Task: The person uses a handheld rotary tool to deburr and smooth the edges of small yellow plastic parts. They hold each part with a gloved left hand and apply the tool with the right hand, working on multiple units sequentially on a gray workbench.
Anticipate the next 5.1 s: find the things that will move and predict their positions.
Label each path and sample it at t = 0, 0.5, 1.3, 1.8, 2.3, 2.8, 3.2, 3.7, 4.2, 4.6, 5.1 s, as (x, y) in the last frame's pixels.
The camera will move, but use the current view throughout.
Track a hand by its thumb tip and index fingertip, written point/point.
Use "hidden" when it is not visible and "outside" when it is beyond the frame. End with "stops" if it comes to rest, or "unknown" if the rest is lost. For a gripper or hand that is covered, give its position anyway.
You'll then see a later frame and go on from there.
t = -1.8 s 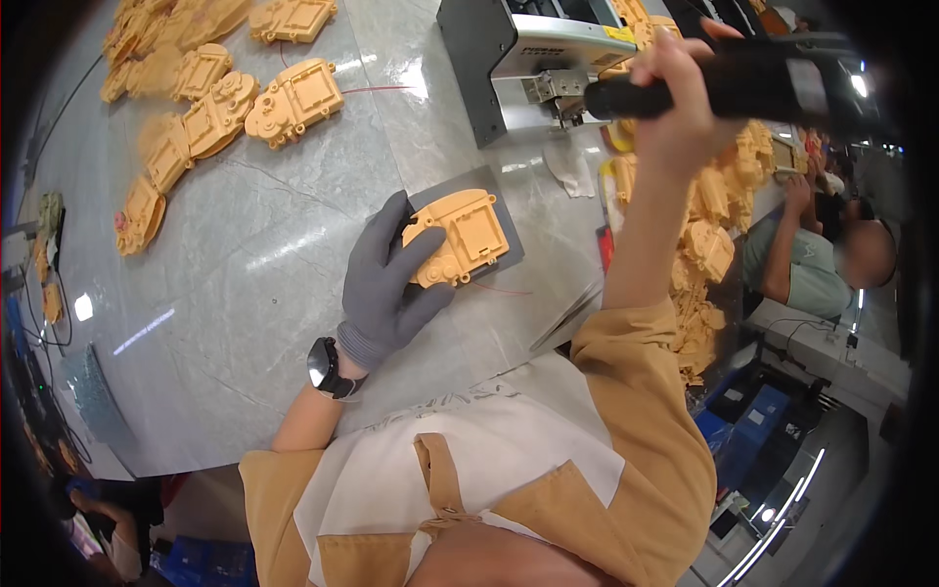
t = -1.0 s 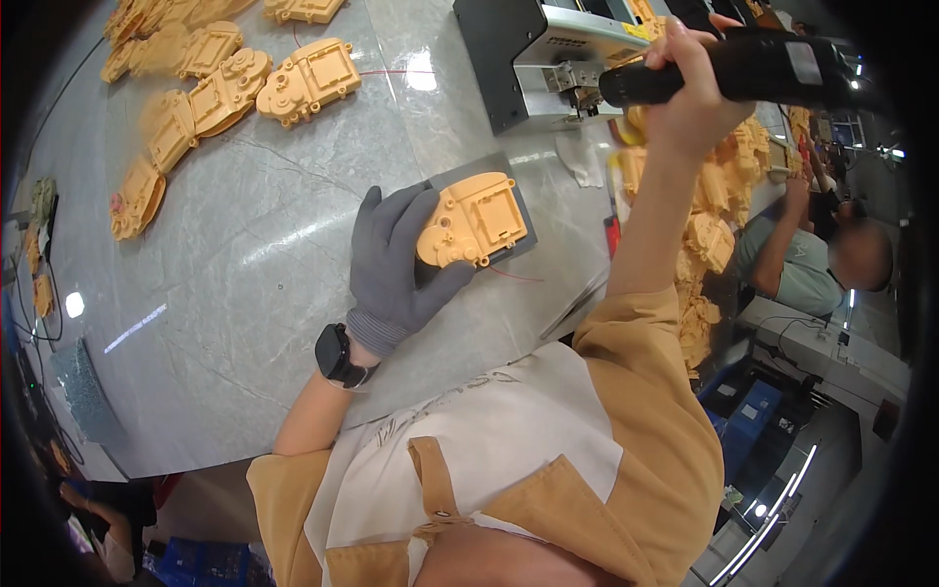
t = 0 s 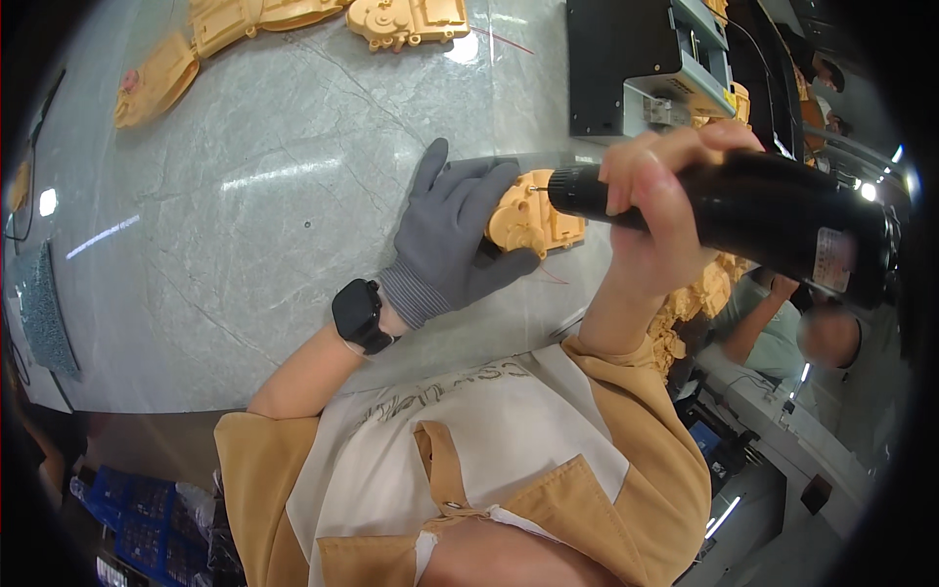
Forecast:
black electric rotary tool: (726, 210) (691, 192) (706, 276) (695, 248) (692, 260) (689, 258) (697, 267) (694, 266) (739, 289) (782, 154) (768, 237)
yellow plastic housing: (534, 213) (529, 212) (560, 213) (207, 403) hidden hidden hidden hidden hidden hidden hidden
yellow plastic housing: (154, 82) (154, 82) (154, 82) (154, 82) (154, 82) (155, 125) (554, 214) (557, 208) (540, 208) (533, 212) (530, 205)
left hand: (520, 250)/(514, 168) (520, 257)/(508, 161) (548, 235)/(530, 131) (218, 429)/(190, 402) (125, 319)/(76, 301) (166, 148)/(135, 130) (552, 211)/(531, 161) (551, 200)/(569, 144) (558, 244)/(573, 161) (521, 266)/(534, 168) (520, 259)/(530, 160)
right hand: (652, 167)/(704, 106) (620, 152)/(687, 110) (728, 283)/(735, 235) (697, 234)/(719, 208) (670, 229)/(712, 221) (661, 218)/(704, 216) (666, 221)/(709, 216) (655, 217)/(703, 213) (733, 251)/(767, 238) (764, 107)/(802, 119) (769, 187)/(811, 195)

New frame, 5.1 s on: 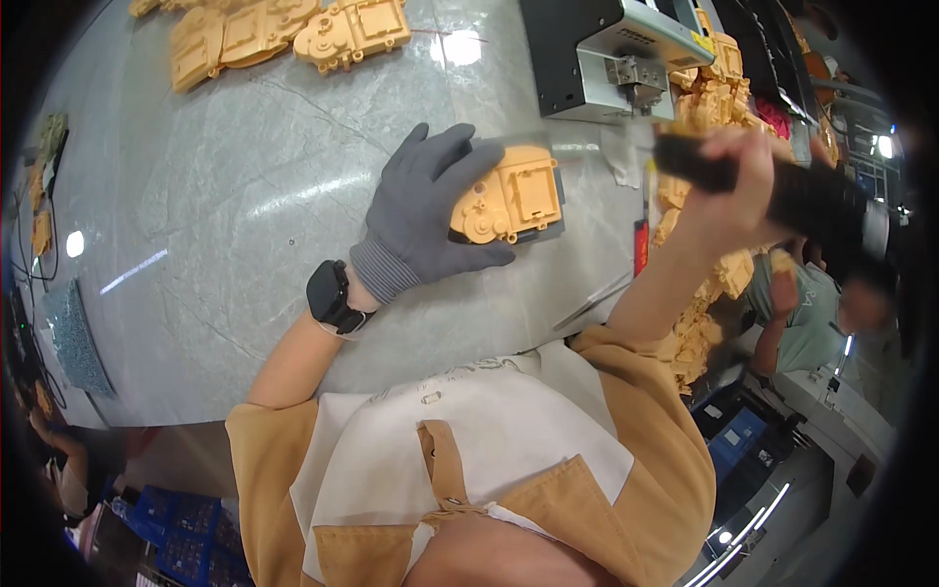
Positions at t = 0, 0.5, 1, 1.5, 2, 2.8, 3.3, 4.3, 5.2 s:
black electric rotary tool: (770, 191) (748, 135) (721, 270) (711, 261) (682, 265) (783, 123) (684, 311) (640, 300) (621, 298)
left hand: (503, 252)/(495, 150) (498, 250)/(490, 147) (506, 255)/(498, 146) (507, 246)/(496, 150) (506, 258)/(500, 152) (497, 256)/(506, 159) (493, 250)/(515, 172) stops
right hand: (757, 129)/(812, 133) (708, 88)/(757, 79) (699, 247)/(768, 182) (661, 221)/(748, 174) (630, 224)/(729, 189) (747, 62)/(797, 72) (646, 304)/(758, 243) (603, 301)/(729, 238) (541, 286)/(656, 225)

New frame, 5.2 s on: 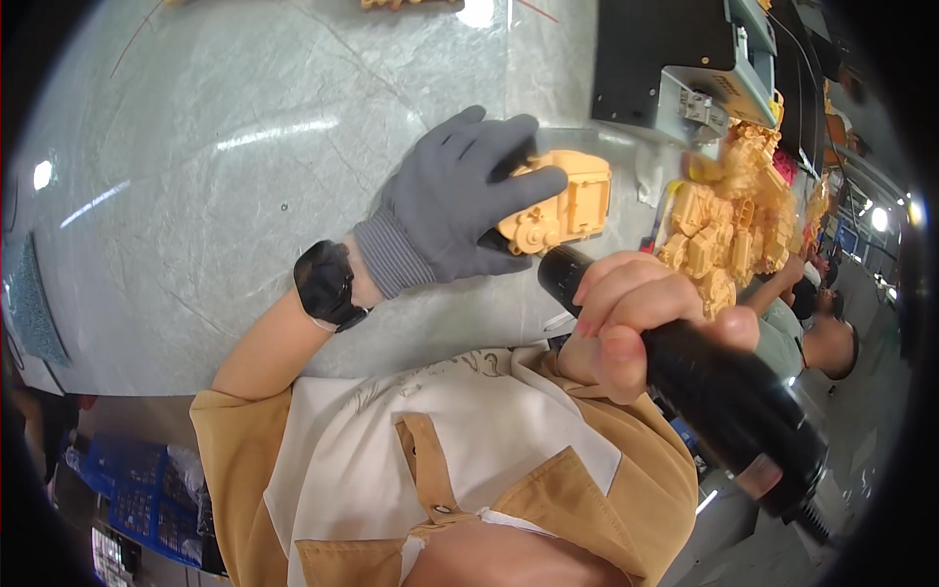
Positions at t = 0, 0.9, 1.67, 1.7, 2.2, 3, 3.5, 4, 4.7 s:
black electric rotary tool: (690, 374) (737, 351) (753, 249) (751, 253) (740, 239) (737, 210) (714, 302) (718, 290) (718, 289)
yellow plastic housing: (555, 201) (555, 200) (555, 201) (556, 199) (554, 199) (543, 196) (579, 195) (519, 246) (286, 134)
left hand: (513, 251)/(560, 173) (512, 256)/(560, 164) (516, 251)/(558, 148) (517, 252)/(559, 148) (519, 249)/(559, 151) (527, 249)/(529, 143) (578, 206)/(562, 110) (473, 273)/(431, 194) (212, 172)/(304, 123)
right hand: (603, 331)/(743, 322) (732, 335)/(832, 314) (763, 233)/(801, 203) (764, 240)/(797, 208) (728, 224)/(791, 186) (723, 163)/(784, 135) (705, 262)/(750, 252) (692, 236)/(746, 230) (707, 258)/(720, 229)

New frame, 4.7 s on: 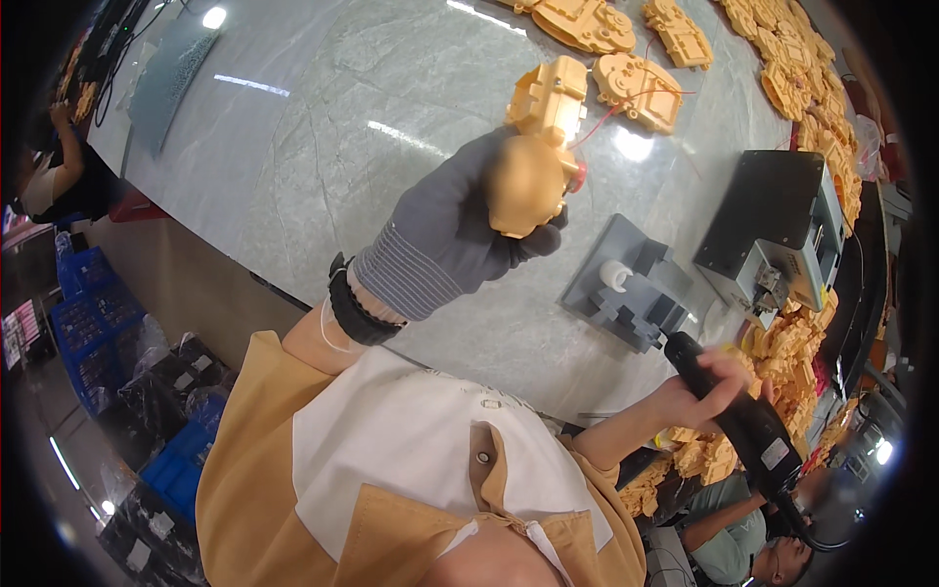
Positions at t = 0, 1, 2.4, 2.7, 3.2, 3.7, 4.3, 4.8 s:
black electric rotary tool: (737, 411) (738, 402) (743, 418) (738, 406) (807, 420) (830, 367) (744, 443) (750, 423)
yellow plastic housing: (538, 144) (250, 297) hidden hidden hidden hidden hidden hidden
yellow plastic housing: hidden outside (670, 309) (658, 301) (652, 301) (644, 288) stops
left hand: (479, 125)/(547, 147) (226, 305)/(238, 294) (623, 328)/(695, 271) (614, 330)/(686, 271) (629, 331)/(688, 275) (616, 325)/(658, 257) (608, 324)/(656, 262) (607, 325)/(656, 261)
right hand: (738, 381)/(753, 366) (729, 372)/(769, 365) (734, 368)/(766, 371) (733, 362)/(764, 369) (830, 399)/(848, 403) (831, 320)/(849, 329) (747, 440)/(798, 418) (749, 397)/(800, 391)

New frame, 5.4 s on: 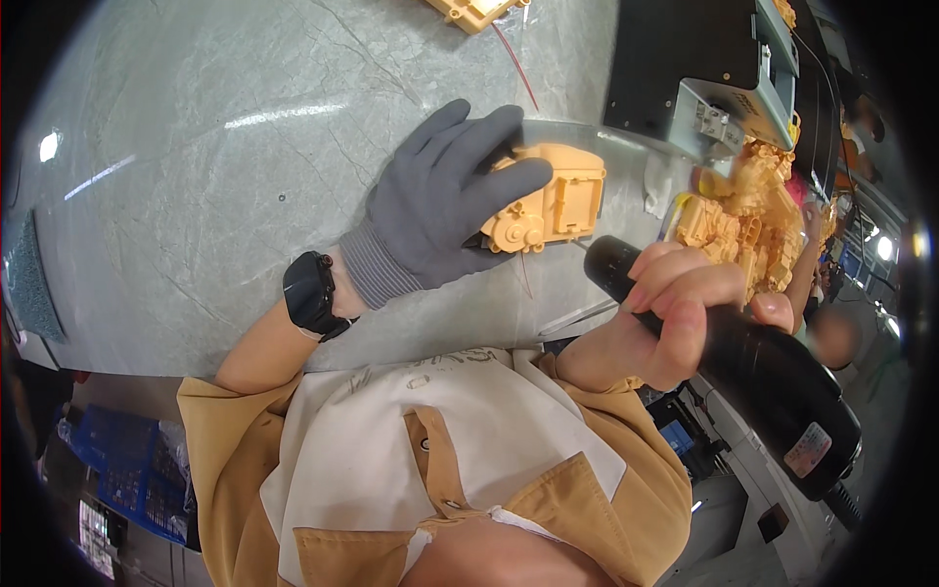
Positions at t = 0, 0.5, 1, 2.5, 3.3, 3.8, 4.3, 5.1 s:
black electric rotary tool: (726, 349) (828, 285) (806, 323) (783, 231) (785, 298) (738, 331) (731, 362) (710, 360)
left hand: (509, 246)/(543, 165) (506, 239)/(543, 162) (502, 239)/(539, 159) (501, 239)/(543, 156) (504, 234)/(542, 151) (506, 239)/(549, 156) (512, 250)/(546, 159) (519, 282)/(532, 261)
right hand: (687, 308)/(788, 297) (842, 262)/(830, 255) (808, 281)/(850, 286) (761, 179)/(801, 185) (786, 259)/(829, 251) (727, 291)/(761, 290) (734, 334)/(771, 325) (742, 380)/(815, 321)

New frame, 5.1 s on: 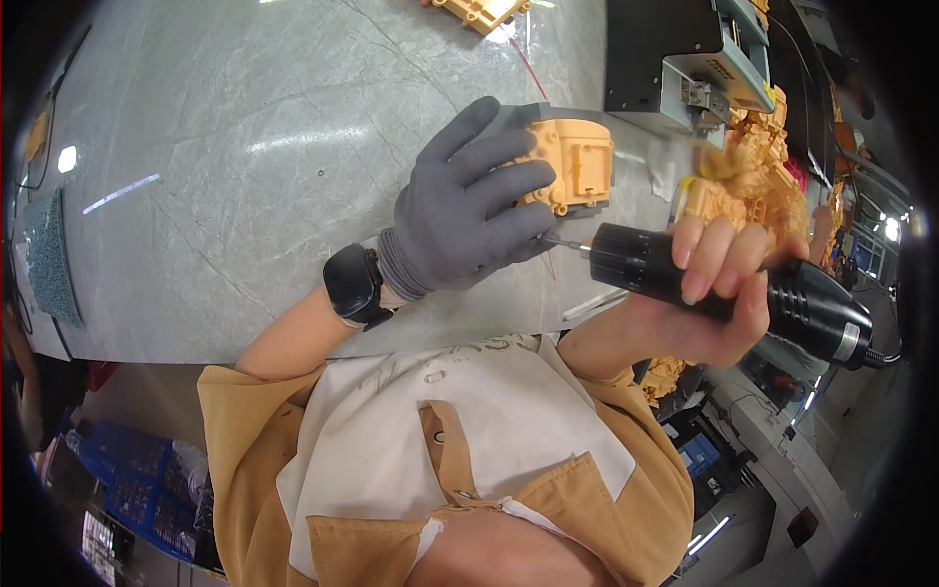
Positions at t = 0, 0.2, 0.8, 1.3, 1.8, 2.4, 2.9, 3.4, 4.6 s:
black electric rotary tool: (729, 283) (728, 284) (715, 303) (698, 312) (699, 310) (700, 300) (706, 296) (710, 289) (680, 269)
left hand: (542, 245)/(553, 216) (541, 246)/(552, 216) (544, 231)/(557, 139) (544, 227)/(557, 139) (542, 227)/(558, 140) (538, 224)/(553, 137) stops
right hand: (762, 292)/(815, 228) (754, 294)/(803, 232) (713, 292)/(793, 253) (697, 297)/(782, 266) (695, 303)/(775, 273) (696, 291)/(769, 256) (700, 279)/(780, 241) (694, 261)/(775, 229) (648, 245)/(766, 205)

